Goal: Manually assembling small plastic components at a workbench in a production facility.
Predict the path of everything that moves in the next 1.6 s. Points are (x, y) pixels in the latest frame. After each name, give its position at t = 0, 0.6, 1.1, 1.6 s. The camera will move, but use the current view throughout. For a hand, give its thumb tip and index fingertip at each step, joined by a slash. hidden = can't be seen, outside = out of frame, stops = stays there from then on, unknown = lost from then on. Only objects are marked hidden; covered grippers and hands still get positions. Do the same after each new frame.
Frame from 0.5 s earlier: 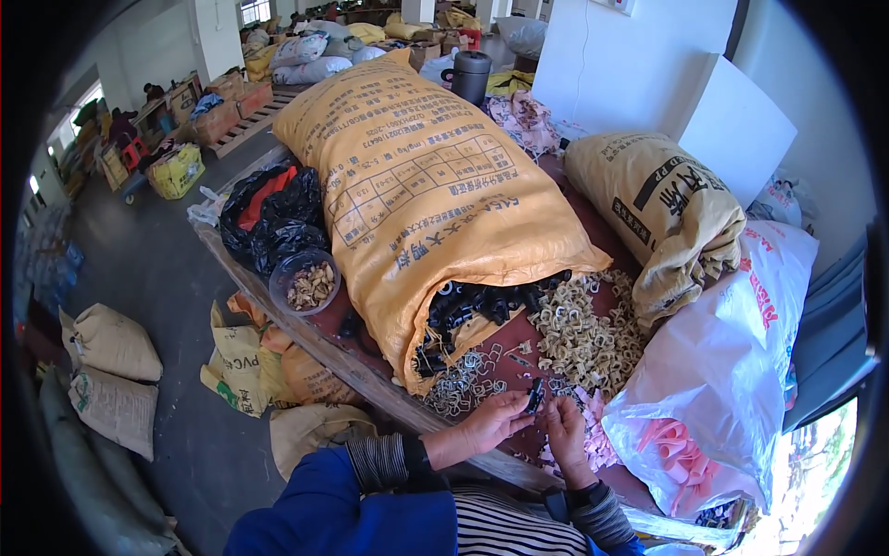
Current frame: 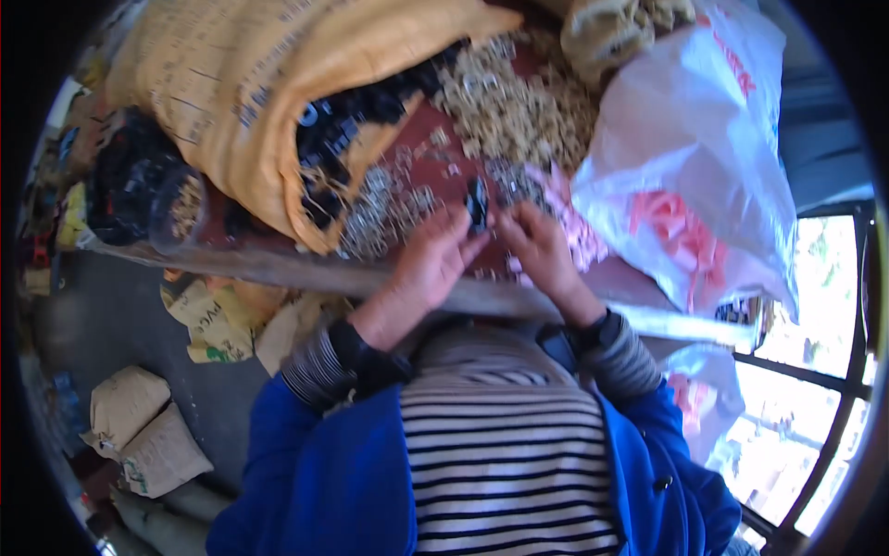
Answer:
small black plastic component: (476, 204) (496, 222) (509, 250) (508, 259)
left hand: (461, 213)/(468, 213) (480, 228)/(493, 225) (490, 251)/(505, 250) (489, 258)/(496, 257)
right hand: (502, 221)/(504, 228) (528, 227)/(526, 238) (519, 260)/(524, 256) (510, 280)/(525, 268)

